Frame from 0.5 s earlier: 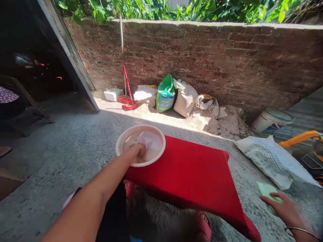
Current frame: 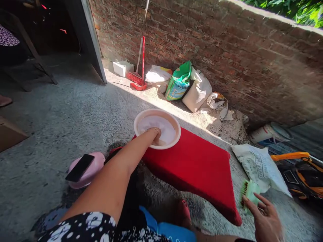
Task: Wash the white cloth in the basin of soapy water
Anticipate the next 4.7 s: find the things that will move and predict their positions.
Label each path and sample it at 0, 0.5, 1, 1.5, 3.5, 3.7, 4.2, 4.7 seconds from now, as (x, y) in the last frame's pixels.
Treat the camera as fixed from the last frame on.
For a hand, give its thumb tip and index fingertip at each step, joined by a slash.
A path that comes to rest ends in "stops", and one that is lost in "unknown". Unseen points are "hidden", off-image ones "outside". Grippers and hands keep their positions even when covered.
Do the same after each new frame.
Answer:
light green scrub brush: (251, 195) (196, 178) (189, 173) (179, 158) hidden (196, 167) (235, 198) (175, 174)
right hand: (241, 192)/(248, 191) (194, 182)/(196, 175) (185, 173)/(190, 167) (173, 158)/(179, 156) unknown

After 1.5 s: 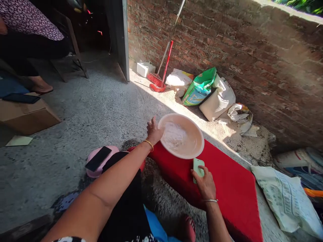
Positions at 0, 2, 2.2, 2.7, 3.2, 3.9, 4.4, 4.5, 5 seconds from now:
light green scrub brush: (198, 169) hidden (218, 183) (266, 233) (194, 186) (194, 190) (216, 210) outside (232, 201)
left hand: (164, 128)/(156, 117) (163, 129)/(157, 118) (166, 126)/(164, 115) (186, 143)/(185, 138) (183, 138)/(180, 128) (180, 140)/(181, 132) (181, 140)/(182, 132) (181, 140)/(182, 131) (181, 145)/(182, 143)

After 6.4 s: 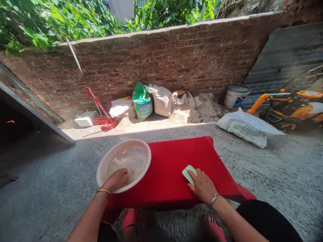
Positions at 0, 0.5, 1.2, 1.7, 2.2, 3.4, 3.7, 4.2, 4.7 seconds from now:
light green scrub brush: (190, 175) (191, 175) (193, 177) (192, 184) (191, 184) (198, 186) stops
left hand: (127, 175)/(127, 178) (140, 155)/(135, 160) (155, 151)/(155, 148) (125, 159)/(124, 161) (170, 132)/(174, 136) (170, 180)/(169, 176) (170, 194)/(169, 178) (157, 188)/(151, 169) unknown
right hand: (191, 184)/(188, 172) (190, 184)/(188, 171) (192, 184)/(189, 173) (192, 190)/(190, 178) (192, 193)/(188, 179) (200, 198)/(195, 182) (193, 192)/(191, 178) (194, 193)/(191, 180) (199, 195)/(192, 180)

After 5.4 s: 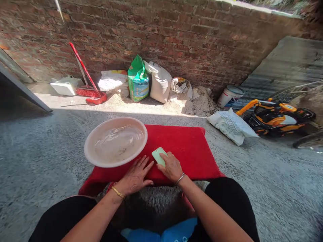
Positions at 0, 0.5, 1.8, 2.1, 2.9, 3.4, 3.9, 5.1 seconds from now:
light green scrub brush: (160, 157) (223, 155) (186, 160) (190, 163) (190, 158) (178, 143) (184, 135) (200, 139)
right hand: (159, 164)/(160, 154) (216, 156)/(224, 153) (184, 166)/(186, 158) (189, 171)/(190, 162) (191, 166)/(192, 159) (176, 148)/(178, 143) (182, 139)/(185, 135) (196, 142)/(200, 140)

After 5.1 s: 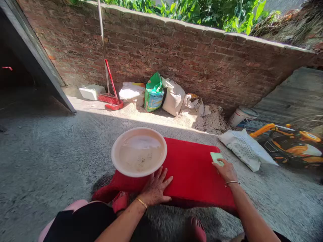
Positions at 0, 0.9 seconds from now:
light green scrub brush: (218, 159) (216, 146)
right hand: (214, 162)/(217, 160) (213, 148)/(216, 147)

